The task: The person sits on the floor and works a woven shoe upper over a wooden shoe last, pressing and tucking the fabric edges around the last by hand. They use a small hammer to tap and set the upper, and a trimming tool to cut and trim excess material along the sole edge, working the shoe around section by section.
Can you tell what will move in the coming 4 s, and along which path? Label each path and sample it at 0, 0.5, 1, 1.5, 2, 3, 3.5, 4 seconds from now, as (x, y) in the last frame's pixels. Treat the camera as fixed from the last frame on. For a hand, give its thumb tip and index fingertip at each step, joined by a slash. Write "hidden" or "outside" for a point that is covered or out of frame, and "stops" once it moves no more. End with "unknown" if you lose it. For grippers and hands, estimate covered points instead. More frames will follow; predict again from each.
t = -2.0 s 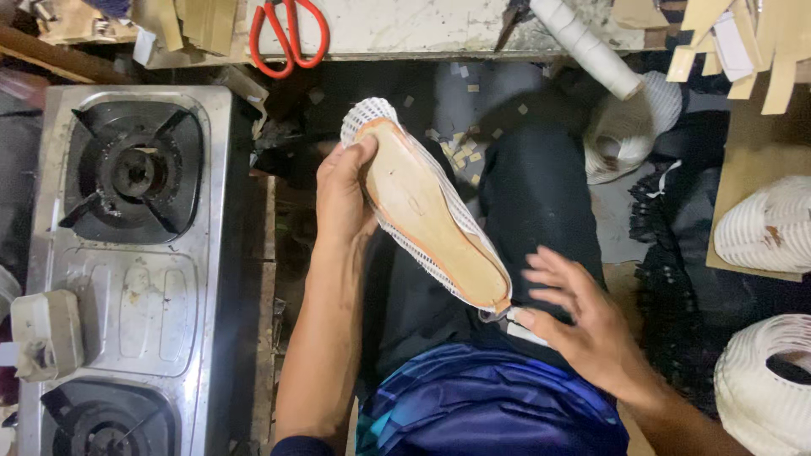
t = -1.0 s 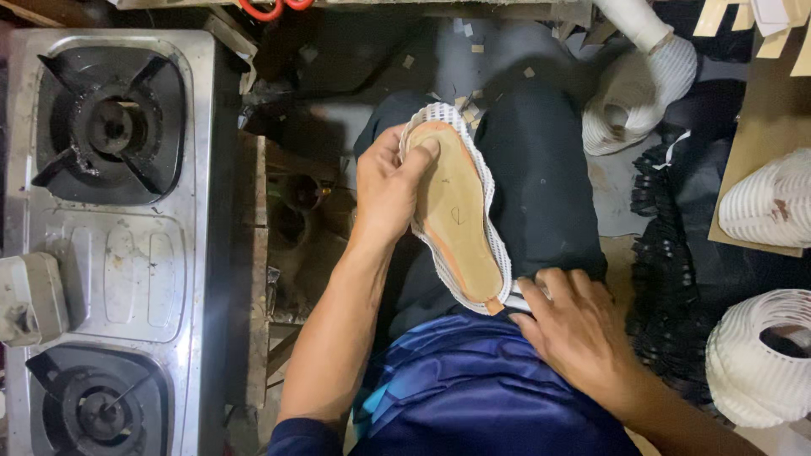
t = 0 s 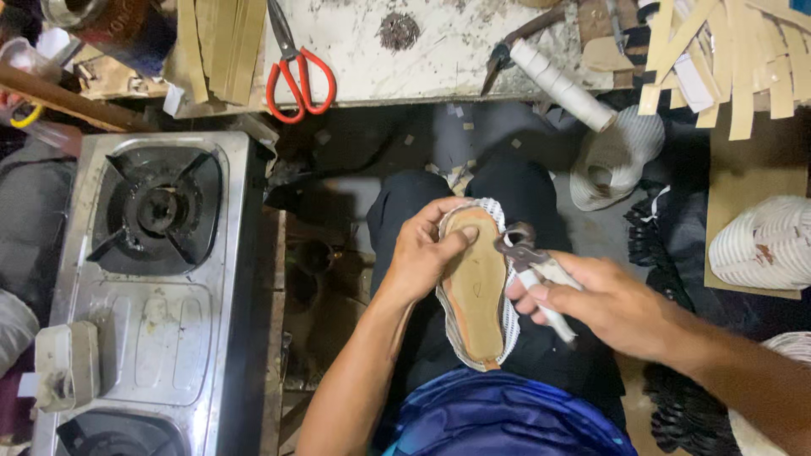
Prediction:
wooden shoe last with white woven upper: (478, 284) (491, 290) (489, 291) (493, 298) (481, 300) (441, 260) (457, 239) (437, 242)
metal pincers with white-wrapped handles: (532, 272) (542, 244) (536, 250) (545, 264) (531, 274) (552, 372) (565, 375) (565, 375)
left hand: (472, 232)/(472, 207) (494, 241)/(498, 215) (495, 250)/(497, 210) (490, 256)/(510, 224) (472, 243)/(475, 228) (401, 225)/(396, 190) (336, 228)/(361, 188) (389, 238)/(394, 216)
right hand: (536, 290)/(518, 287) (540, 247)/(536, 259) (522, 263)/(544, 281) (537, 279)/(544, 273) (522, 285)/(526, 301) (558, 352)/(550, 336) (532, 287)/(541, 236) (497, 298)/(497, 250)

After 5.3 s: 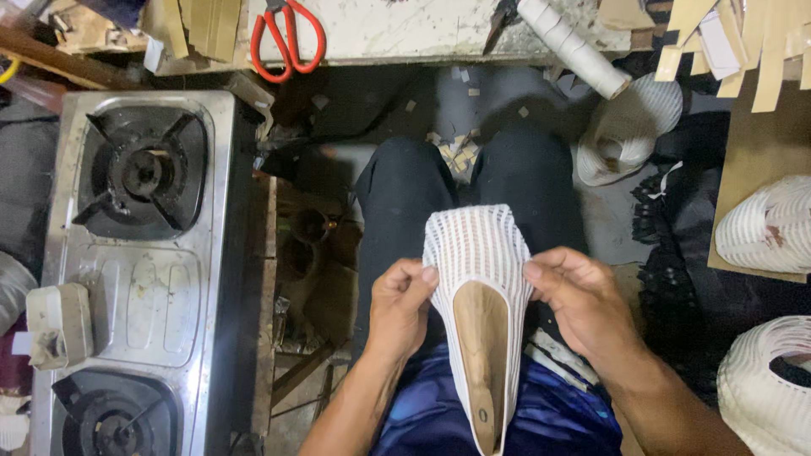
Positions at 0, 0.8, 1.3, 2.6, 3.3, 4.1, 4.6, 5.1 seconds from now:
wooden shoe last with white woven upper: (480, 317) (494, 308) (492, 322) (471, 224) (465, 243) (490, 330) stops
left hand: (432, 274)/(435, 274) (448, 257)/(451, 258) (442, 263)/(449, 265) (409, 202)/(438, 193) (401, 213)/(431, 203) (464, 286)/(480, 249) (460, 290)/(475, 255) (438, 278)/(441, 279)
right hand: (535, 270)/(529, 266) (546, 262)/(542, 258) (549, 273)/(539, 268) (530, 284)/(548, 243) (542, 318)/(541, 284) (535, 283)/(523, 268) (542, 277)/(537, 271) (545, 275)/(537, 269)

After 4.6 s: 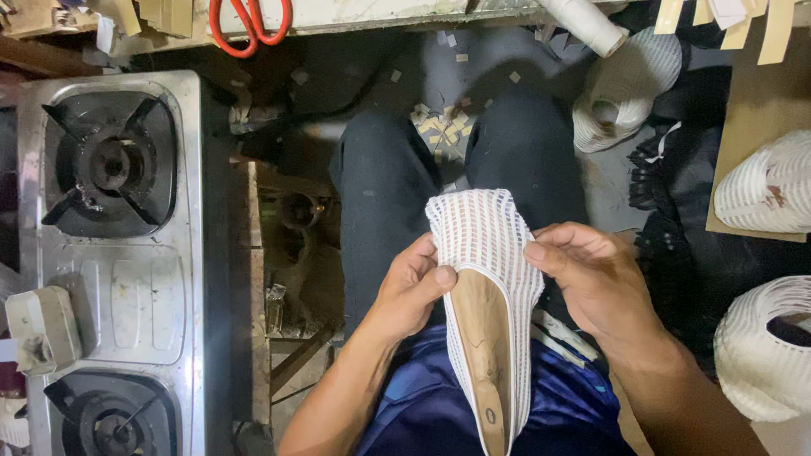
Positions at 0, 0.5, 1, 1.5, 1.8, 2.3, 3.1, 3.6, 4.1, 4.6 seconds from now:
wooden shoe last with white woven upper: (483, 314) (483, 313) (490, 315) (494, 306) (493, 313) (489, 308) (458, 164) (448, 176) (441, 182) (454, 176)
metal pincers with white-wrapped handles: (560, 339) (560, 339) (560, 339) (560, 339) (560, 339) (560, 339) (561, 276) (560, 180) (569, 168) (557, 181)
left hand: (451, 272)/(466, 233) (429, 259)/(432, 260) (435, 253)/(439, 256) (444, 245)/(447, 248) (445, 247)/(450, 249) (418, 239)/(535, 249) (506, 197)/(506, 143) (512, 188)/(501, 162) (503, 192)/(502, 165) (508, 186)/(503, 163)
right hand: (536, 252)/(530, 246) (539, 250)/(531, 244) (545, 248)/(541, 243) (542, 238)/(537, 241) (548, 247)/(543, 247) (545, 241)/(536, 243) (553, 302)/(560, 273) (551, 193)/(536, 191) (571, 181)/(580, 190) (548, 208)/(555, 199)

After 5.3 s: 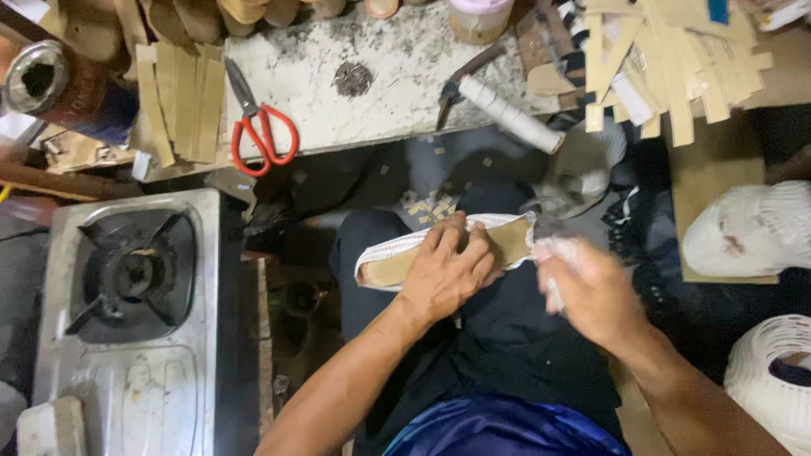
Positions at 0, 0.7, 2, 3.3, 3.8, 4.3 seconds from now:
wooden shoe last with white woven upper: (444, 251) (441, 259) (448, 241) stops
metal pincers with white-wrapped handles: (553, 253) (564, 268) (452, 324) (457, 307) (460, 306) (462, 318)
left hand: (494, 269)/(486, 238) (509, 273)/(498, 235) (414, 314)/(407, 298) (423, 295)/(416, 258) (432, 280)/(419, 270) (411, 283)/(405, 255)
right hand: (529, 252)/(527, 265) (550, 258)/(542, 273) (474, 330)/(456, 305) (469, 308)/(462, 285) (475, 309)/(468, 291) (485, 325)/(482, 305)

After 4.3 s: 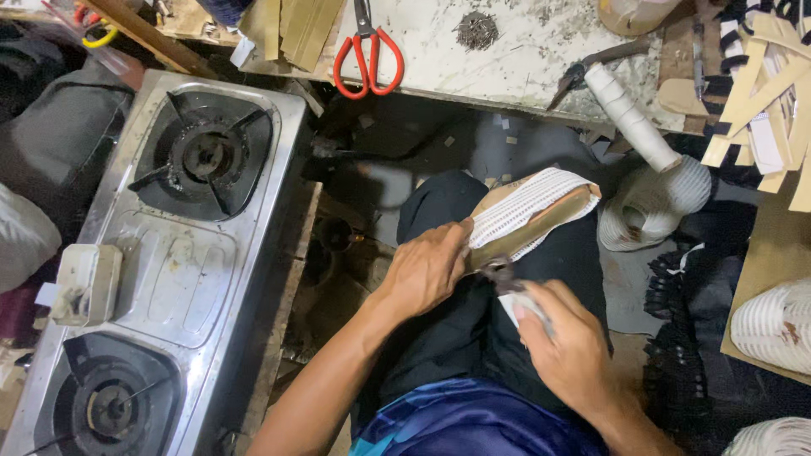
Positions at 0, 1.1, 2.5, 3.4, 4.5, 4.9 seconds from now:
wooden shoe last with white woven upper: (520, 220) (538, 285) (487, 261) (525, 298) (535, 311) (531, 310)
metal pincers with white-wrapped handles: (517, 300) hidden (575, 329) (579, 308) (616, 296) (594, 299)
left hand: (462, 253)/(466, 224) (445, 298)/(468, 262) (439, 201)/(481, 193) (544, 285)/(533, 212) (571, 282)/(567, 232) (568, 262)/(569, 226)
right hand: (525, 317)/(526, 298) (645, 256)/(614, 258) (564, 307)/(544, 295) (577, 317)/(562, 302) (619, 319)/(595, 267) (595, 324)/(598, 267)

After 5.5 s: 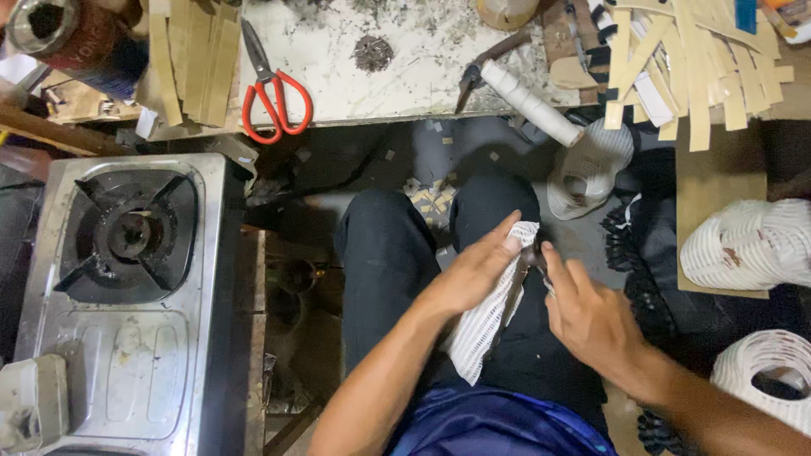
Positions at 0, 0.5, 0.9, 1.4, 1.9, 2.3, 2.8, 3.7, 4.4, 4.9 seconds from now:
wooden shoe last with white woven upper: (490, 304) (491, 305) (493, 306) (493, 308) (492, 309) (493, 309) (483, 306) (514, 317) (495, 316) (429, 255)
metal pincers with white-wrapped handles: (546, 275) (549, 277) (550, 282) (549, 283) (541, 289) (527, 281) (523, 287) (588, 324) (558, 308) (484, 253)
left hand: (514, 243)/(515, 212) (520, 250)/(514, 212) (518, 246)/(511, 219) (518, 251)/(513, 218) (518, 240)/(517, 231) (493, 240)/(511, 235) (470, 232)/(497, 234) (509, 292)/(525, 270) (485, 284)/(505, 256) (399, 255)/(407, 214)
right hand: (552, 295)/(548, 243) (555, 302)/(554, 246) (547, 297)/(534, 250) (547, 303)/(541, 268) (545, 310)/(544, 260) (526, 291)/(538, 290) (514, 297)/(528, 300) (590, 346)/(571, 344) (556, 323)/(545, 280) (494, 262)/(459, 214)

